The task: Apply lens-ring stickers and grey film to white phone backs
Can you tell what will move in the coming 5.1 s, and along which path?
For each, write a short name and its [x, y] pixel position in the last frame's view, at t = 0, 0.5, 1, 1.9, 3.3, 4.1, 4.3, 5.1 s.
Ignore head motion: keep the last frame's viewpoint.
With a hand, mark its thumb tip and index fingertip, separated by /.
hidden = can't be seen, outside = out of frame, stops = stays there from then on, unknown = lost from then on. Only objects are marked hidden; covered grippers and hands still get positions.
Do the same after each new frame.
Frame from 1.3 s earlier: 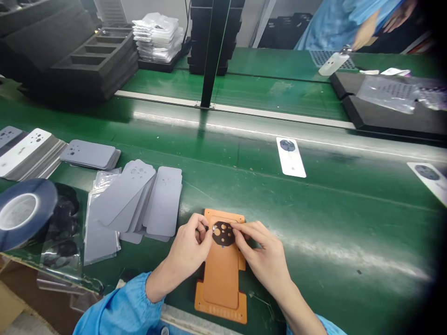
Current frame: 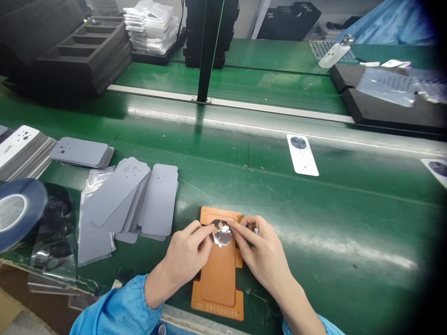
grey-backed white phone back: [117, 191] [117, 191] [117, 191] [117, 191] [117, 191] [121, 198] [134, 206] [220, 260]
left hand: [204, 233]/[216, 229] [209, 232]/[214, 231] [209, 234]/[215, 232] [208, 235]/[214, 230] [208, 238]/[212, 229] [128, 222]/[114, 201] [129, 234]/[130, 215] [229, 315]/[231, 285]
right hand: [238, 229]/[229, 223] [237, 230]/[224, 221] [235, 229]/[224, 224] [238, 229]/[232, 214] [242, 233]/[231, 219] [237, 230]/[231, 217] [237, 231]/[230, 217] [244, 242]/[241, 207]

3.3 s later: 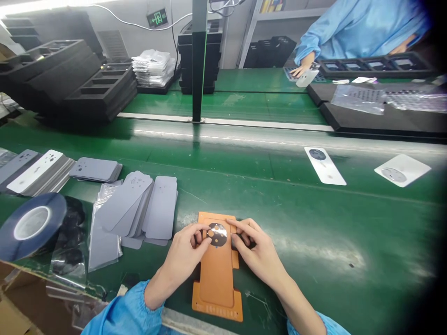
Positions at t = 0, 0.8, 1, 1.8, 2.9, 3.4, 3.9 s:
grey-backed white phone back: [123, 201] [131, 205] [141, 211] [214, 255] [214, 258] [212, 259] [213, 265]
left hand: [206, 240]/[209, 231] [135, 225]/[124, 207] [136, 236]/[137, 219] [224, 305]/[224, 276] [216, 308]/[220, 280] [216, 311]/[219, 278] [210, 311]/[215, 281]
right hand: [236, 234]/[226, 222] [232, 232]/[227, 221] [232, 232]/[226, 221] [232, 236]/[231, 208] [197, 271]/[205, 229] [201, 258]/[202, 226] [226, 267]/[230, 241]

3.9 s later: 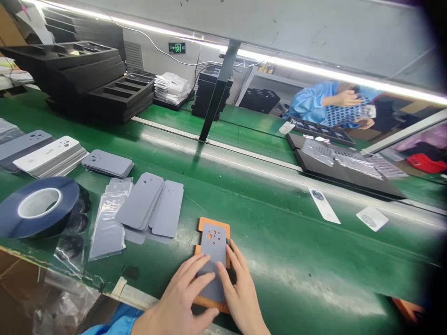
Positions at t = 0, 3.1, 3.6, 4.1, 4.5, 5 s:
grey-backed white phone back: [212, 262] [267, 178] stops
black lens-ring sticker: hidden hidden [111, 245] [66, 241] [141, 241] [213, 237]
clear strip of lens-ring stickers: [75, 228] hidden [100, 204] [77, 223] stops
left hand: [207, 300]/[214, 274] [58, 235]/[57, 232] [111, 246]/[112, 237] [52, 246]/[68, 243] [130, 244]/[138, 241] [193, 249]/[197, 236]

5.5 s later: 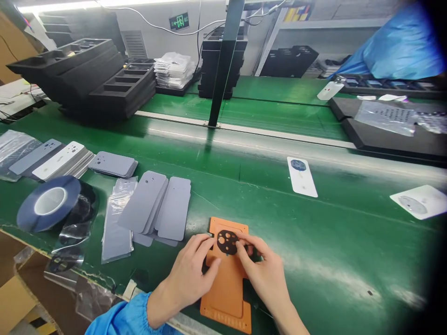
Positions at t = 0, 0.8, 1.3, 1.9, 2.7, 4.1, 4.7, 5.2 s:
black lens-ring sticker: [228, 242] [228, 242] [228, 242] [229, 242] hidden hidden hidden [200, 239]
grey-backed white phone back: [174, 208] [174, 208] [174, 208] [174, 210] [231, 264] [225, 256] [224, 268] [196, 268]
left hand: [213, 258]/[218, 241] [218, 261]/[223, 237] [215, 259]/[222, 238] [179, 247]/[191, 231] [231, 332]/[234, 301] [221, 311]/[226, 297] [217, 318]/[222, 297] [192, 260]/[201, 247]
right hand: [238, 244]/[234, 236] [239, 244]/[233, 235] [244, 241]/[235, 232] [248, 241]/[242, 234] [243, 253]/[247, 220] [207, 263]/[217, 230] [232, 274]/[242, 248] [212, 295]/[212, 264]

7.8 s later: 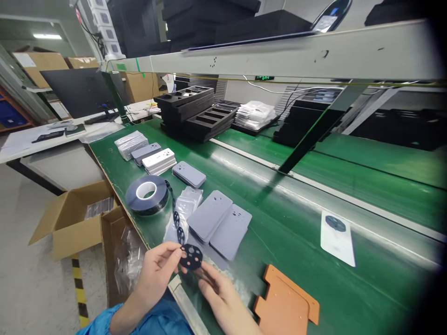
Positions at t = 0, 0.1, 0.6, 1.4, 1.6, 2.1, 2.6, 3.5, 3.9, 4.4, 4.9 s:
black lens-ring sticker: [191, 257] [206, 268] [291, 306] [290, 305] [289, 305] [291, 306] [291, 306] hidden hidden hidden hidden
grey-backed white phone back: [231, 232] [231, 232] [231, 232] [231, 232] [231, 232] [231, 232] [232, 233] [293, 330] outside [282, 331] outside
left hand: [184, 248]/[187, 256] [199, 258]/[202, 268] [264, 301]/[271, 301] [273, 314]/[286, 297] [272, 313]/[286, 297] [266, 313]/[281, 302] [235, 265]/[251, 253] outside outside outside outside
right hand: [199, 276]/[192, 259] [215, 278]/[207, 266] [304, 309]/[299, 307] [304, 309]/[294, 298] [306, 311]/[294, 300] [316, 315]/[303, 302] [315, 319]/[303, 302] [329, 327]/[329, 294] [318, 334]/[308, 304] [262, 321]/[281, 288] outside/[300, 307]

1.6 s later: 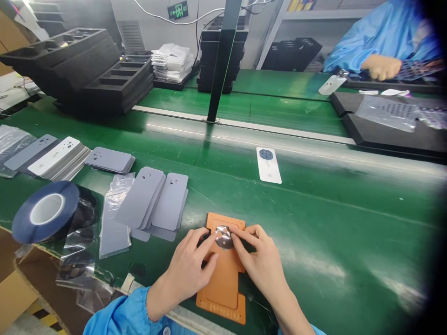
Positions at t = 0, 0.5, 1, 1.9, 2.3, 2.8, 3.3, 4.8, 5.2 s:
black lens-ring sticker: [223, 237] [225, 237] [225, 237] hidden hidden hidden hidden [231, 151] [235, 151]
grey-backed white phone back: [170, 201] [170, 201] [171, 204] [227, 255] [224, 265] [222, 259] [224, 261] [232, 163] [236, 160]
left hand: [212, 253]/[219, 234] [207, 257]/[215, 242] [175, 234]/[184, 216] [226, 323]/[228, 288] [217, 310]/[221, 294] [219, 310]/[225, 290] [216, 311]/[225, 288] [96, 253]/[103, 240] [58, 260]/[69, 255]
right hand: [234, 234]/[228, 230] [239, 233]/[234, 227] [240, 236]/[234, 227] [244, 240]/[245, 213] [241, 247]/[232, 230] [207, 263]/[214, 230] [224, 264]/[227, 237] [237, 168]/[240, 163] [234, 166]/[237, 163]

